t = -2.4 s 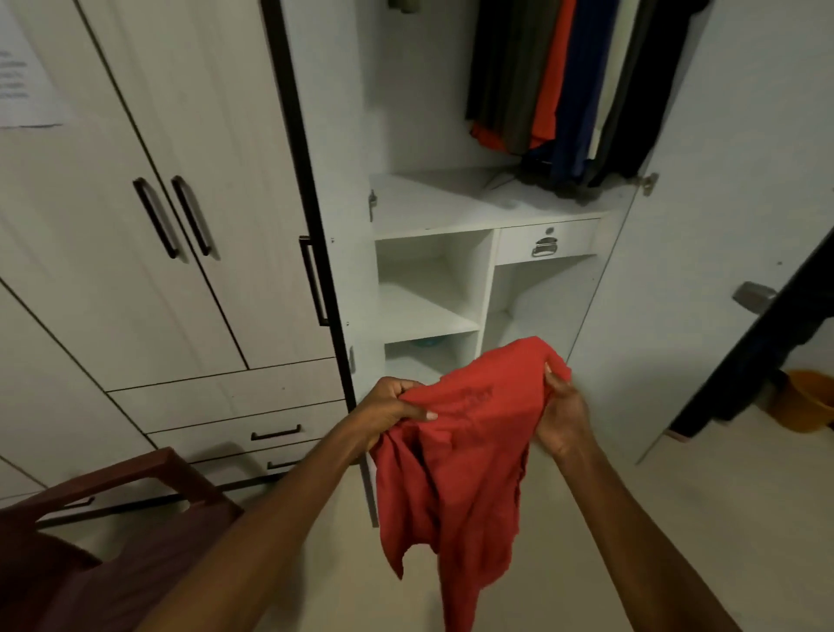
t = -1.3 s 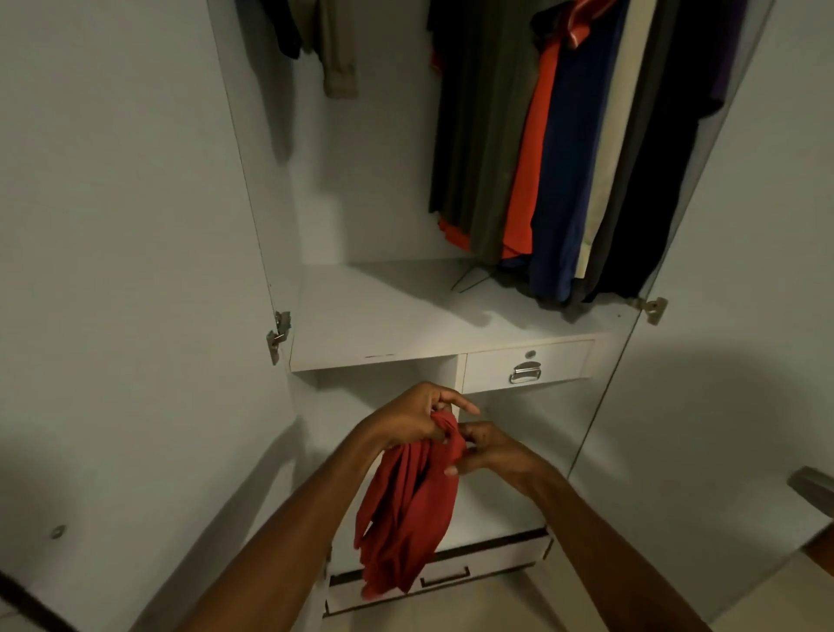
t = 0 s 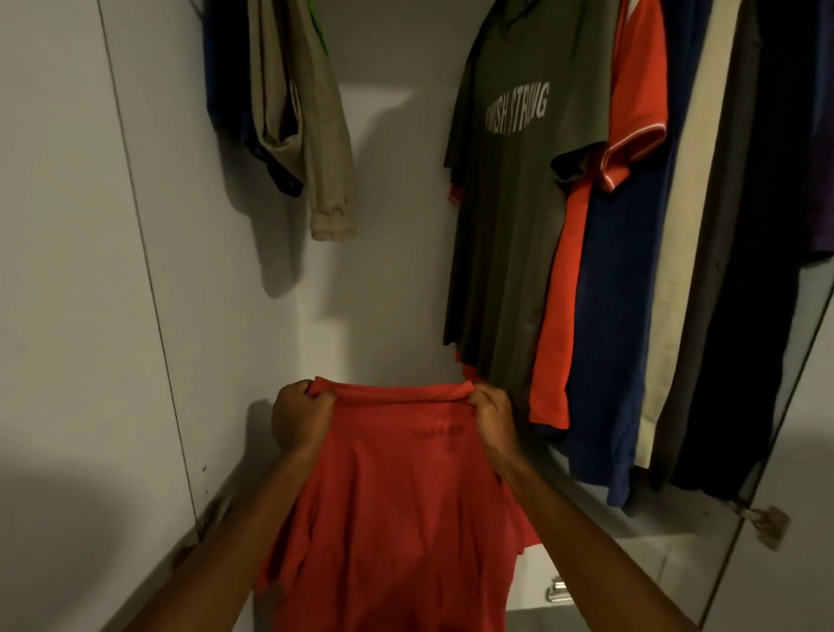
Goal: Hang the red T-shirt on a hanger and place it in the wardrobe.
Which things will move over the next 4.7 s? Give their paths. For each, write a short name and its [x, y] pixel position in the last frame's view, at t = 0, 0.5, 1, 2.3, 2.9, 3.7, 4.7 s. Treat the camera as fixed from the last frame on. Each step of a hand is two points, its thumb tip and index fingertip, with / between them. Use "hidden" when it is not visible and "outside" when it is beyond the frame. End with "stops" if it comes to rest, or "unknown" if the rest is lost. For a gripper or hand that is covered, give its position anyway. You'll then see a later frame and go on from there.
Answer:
red T-shirt: [401, 515] [399, 529] [400, 554] [412, 548] [413, 544] [414, 545] [401, 545]
metal wire hanger: [495, 425] [495, 425] [495, 425] [465, 419] [447, 436] [447, 413] [371, 361]
left hand: [328, 400]/[326, 410] [338, 437]/[332, 451] [353, 458]/[361, 447] [385, 459]/[388, 460] [375, 457]/[362, 473] [358, 459]/[344, 457] [350, 444]/[339, 460]
right hand: [466, 395]/[456, 403] [456, 431]/[465, 445] [467, 452]/[469, 453] [475, 430]/[473, 424] [451, 432]/[446, 421] [462, 408]/[460, 404] [380, 364]/[381, 358]

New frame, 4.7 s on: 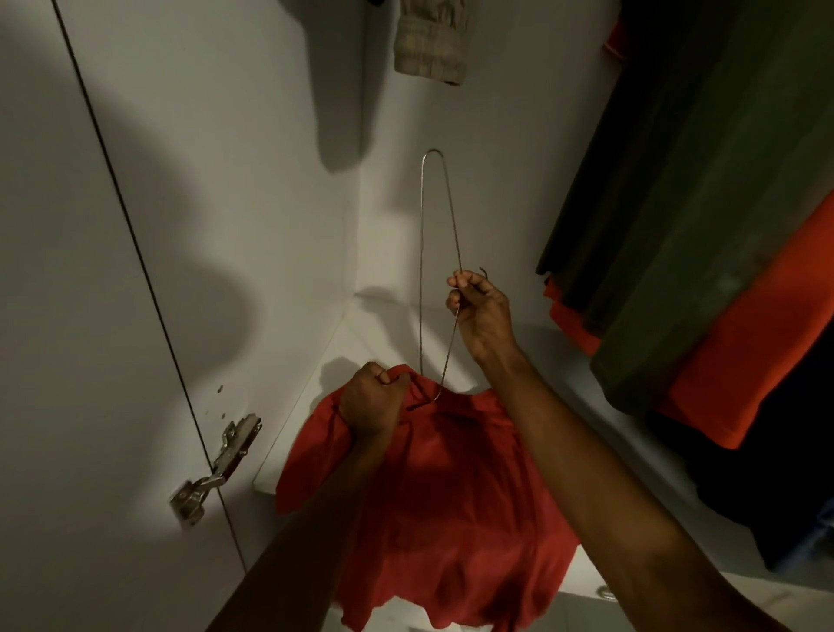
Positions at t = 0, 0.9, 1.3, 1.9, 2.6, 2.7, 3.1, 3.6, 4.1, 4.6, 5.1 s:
red T-shirt: [443, 502] [445, 490] [444, 481] [449, 474] [443, 488] [443, 491] [445, 500] [439, 514] [441, 520] [443, 525] [450, 518]
metal wire hanger: [443, 280] [449, 314] [458, 340] [496, 355] [463, 385] [472, 391] [452, 373] [469, 406] [449, 408] [452, 398] [489, 393]
left hand: [402, 374]/[386, 390] [385, 321]/[380, 332] [380, 321]/[384, 327] [373, 338]/[373, 337] [372, 337]/[383, 346] [371, 336]/[380, 350] [418, 332]/[426, 346] [396, 420]/[352, 406] [373, 445]/[355, 424] [418, 430]/[420, 406] [427, 421]/[433, 393]
right hand: [454, 287]/[457, 279] [463, 309]/[460, 304] [475, 339]/[473, 338] [514, 368]/[513, 366] [482, 387]/[466, 387] [486, 400]/[469, 399] [459, 381]/[449, 384] [484, 412]/[483, 407] [461, 419]/[458, 397] [469, 407]/[467, 380] [526, 407]/[524, 390]

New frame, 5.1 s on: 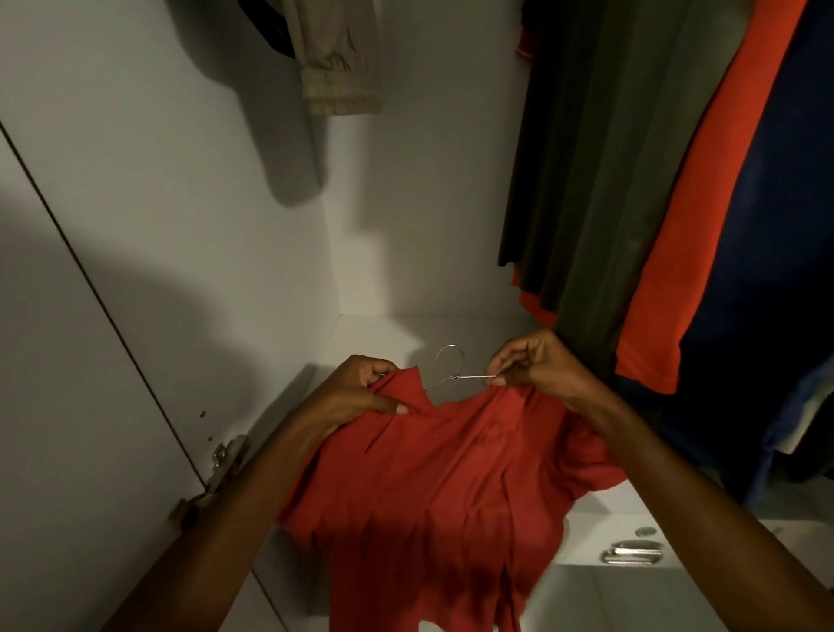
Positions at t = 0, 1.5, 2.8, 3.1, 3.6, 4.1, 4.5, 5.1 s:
red T-shirt: [437, 502] outside outside outside outside outside outside outside
metal wire hanger: [456, 381] [597, 622] [555, 581] [544, 575] [541, 582] [567, 555] [581, 573] [576, 562]
left hand: [404, 415]/[407, 389] outside/[463, 605] [480, 606]/[439, 542] [488, 607]/[445, 615] outside [453, 531]/[452, 528] [492, 570]/[494, 558] [383, 579]/[403, 555]
right hand: [496, 388]/[491, 373] outside/[672, 620] [610, 597]/[623, 577] [597, 595]/[608, 578] [605, 605]/[614, 581] [625, 596]/[638, 561] [612, 589]/[614, 589] [631, 584]/[633, 574]

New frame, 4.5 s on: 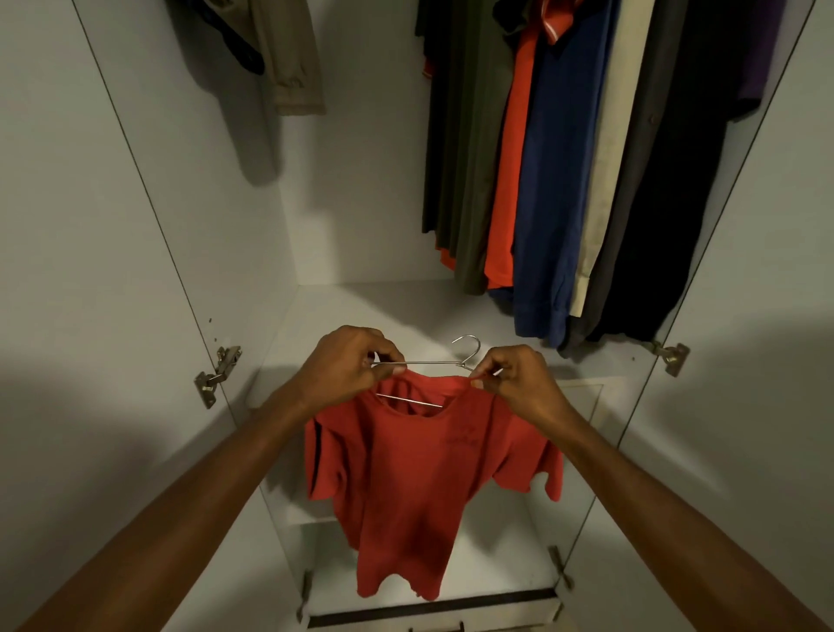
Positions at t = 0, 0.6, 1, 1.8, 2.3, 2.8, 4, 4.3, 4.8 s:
red T-shirt: [417, 476] [437, 490] [425, 489] [448, 483] [447, 436] [415, 297] outside outside outside
metal wire hanger: [453, 370] [454, 369] [460, 377] [447, 353] [436, 295] [421, 99] outside outside outside
left hand: [403, 368]/[405, 364] [342, 393]/[354, 378] [382, 387]/[388, 375] [352, 369]/[356, 356] [336, 316]/[347, 308] [317, 168]/[330, 157] outside outside outside
right hand: [475, 385]/[473, 380] [484, 380]/[482, 371] [472, 387]/[473, 371] [508, 370]/[508, 367] [524, 316]/[519, 303] [564, 168]/[557, 170] outside outside outside

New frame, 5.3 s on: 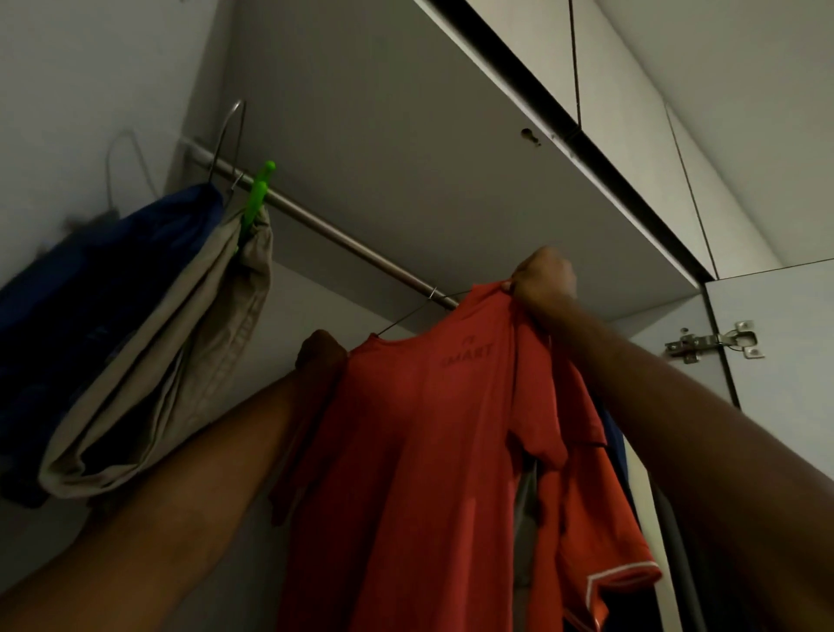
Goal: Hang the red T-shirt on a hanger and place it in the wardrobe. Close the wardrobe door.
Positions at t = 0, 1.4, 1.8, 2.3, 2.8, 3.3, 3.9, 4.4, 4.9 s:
red T-shirt: [417, 469] [408, 559] outside stops
metal wire hanger: [427, 309] [473, 310] [473, 310] hidden hidden hidden hidden hidden hidden
left hand: [339, 359]/[330, 359] [259, 583]/[269, 573] outside unknown
right hand: [508, 289]/[522, 283] [541, 479]/[559, 457] outside unknown

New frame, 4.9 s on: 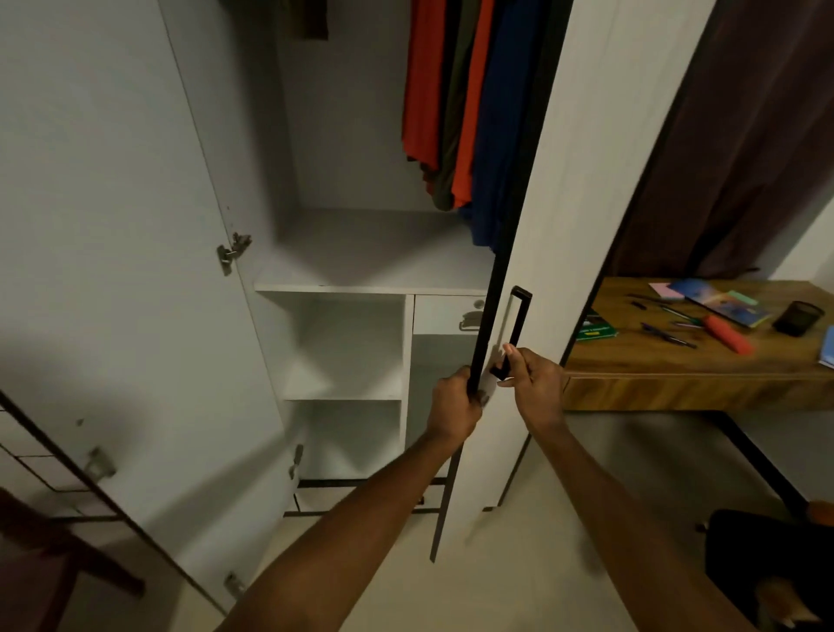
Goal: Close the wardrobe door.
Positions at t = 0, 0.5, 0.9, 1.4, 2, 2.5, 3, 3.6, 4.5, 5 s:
white wardrobe door with black handle and keyhole: [560, 248] [538, 223] [523, 199] [501, 198] [500, 201] [438, 372] stops
white wardrobe door with black handle: [130, 287] [130, 287] [130, 287] [130, 287] [130, 287] [130, 287] [116, 257] [135, 225] [190, 255] [286, 233]
left hand: [487, 393]/[480, 378] [448, 359]/[443, 347] [431, 334]/[426, 325] [420, 312]/[418, 301] [423, 310]/[419, 299] [348, 372]/[334, 361] [57, 495]/[100, 485] outside/[4, 350] [158, 377]/[180, 371] [330, 326]/[334, 332]
right hand: [511, 346]/[498, 360] [467, 317]/[461, 331] [442, 287]/[439, 308] [430, 269]/[431, 288] [430, 270]/[430, 287] [410, 370]/[409, 364] [231, 464]/[232, 450] [12, 452]/[82, 368] [200, 436]/[221, 391] [352, 374]/[351, 356]

